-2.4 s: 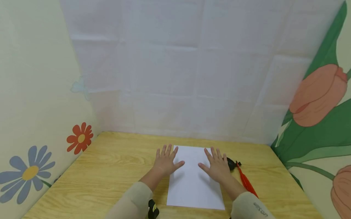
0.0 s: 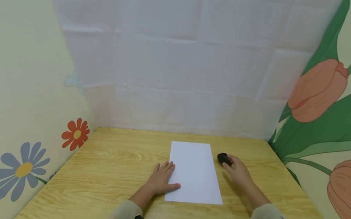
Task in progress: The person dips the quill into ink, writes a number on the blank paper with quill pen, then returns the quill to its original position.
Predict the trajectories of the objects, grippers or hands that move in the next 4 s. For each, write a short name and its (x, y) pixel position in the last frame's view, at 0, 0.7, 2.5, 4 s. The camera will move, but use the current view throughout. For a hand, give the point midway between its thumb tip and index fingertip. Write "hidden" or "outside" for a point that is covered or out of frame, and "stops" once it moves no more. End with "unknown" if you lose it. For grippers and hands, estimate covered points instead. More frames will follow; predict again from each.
red feather quill pen: hidden (245, 180) (242, 177) (232, 173)
right hand: (220, 159) (230, 162) (230, 161) (229, 156)

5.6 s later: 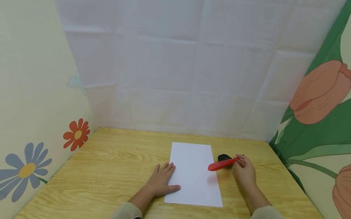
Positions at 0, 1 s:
red feather quill pen: (224, 164) (244, 144)

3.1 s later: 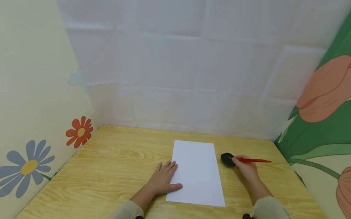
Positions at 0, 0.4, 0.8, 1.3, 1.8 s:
red feather quill pen: (250, 161) (246, 159) (248, 164) (238, 160) hidden
right hand: (227, 159) (226, 161) (224, 160) (215, 158) unknown

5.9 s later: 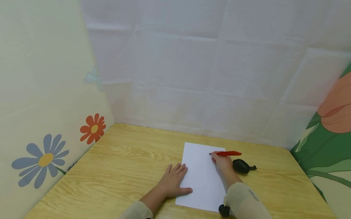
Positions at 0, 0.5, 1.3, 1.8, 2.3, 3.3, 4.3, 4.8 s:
red feather quill pen: (226, 153) (225, 153) (223, 154) (222, 155) (222, 155) (220, 156) stops
right hand: (207, 154) (206, 155) (203, 155) (202, 155) (201, 155) (200, 157) (198, 159) (198, 160)

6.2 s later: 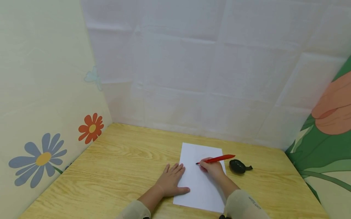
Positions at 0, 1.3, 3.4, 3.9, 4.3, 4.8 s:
red feather quill pen: (216, 159) (216, 162) (216, 166) (216, 167) (217, 169) (218, 170)
right hand: (194, 162) (193, 165) (193, 171) (193, 172) (194, 174) (194, 175)

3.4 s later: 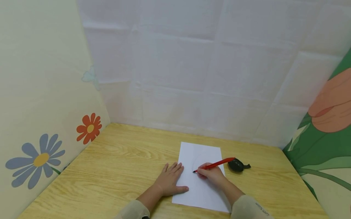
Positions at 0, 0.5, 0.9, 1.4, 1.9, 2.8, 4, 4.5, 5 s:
red feather quill pen: (214, 165) (215, 166) (215, 167) (216, 169) (217, 170) (219, 172) (221, 175) (223, 175) (224, 177)
right hand: (192, 170) (192, 171) (193, 173) (193, 174) (194, 176) (195, 179) (197, 182) (199, 183) (200, 184)

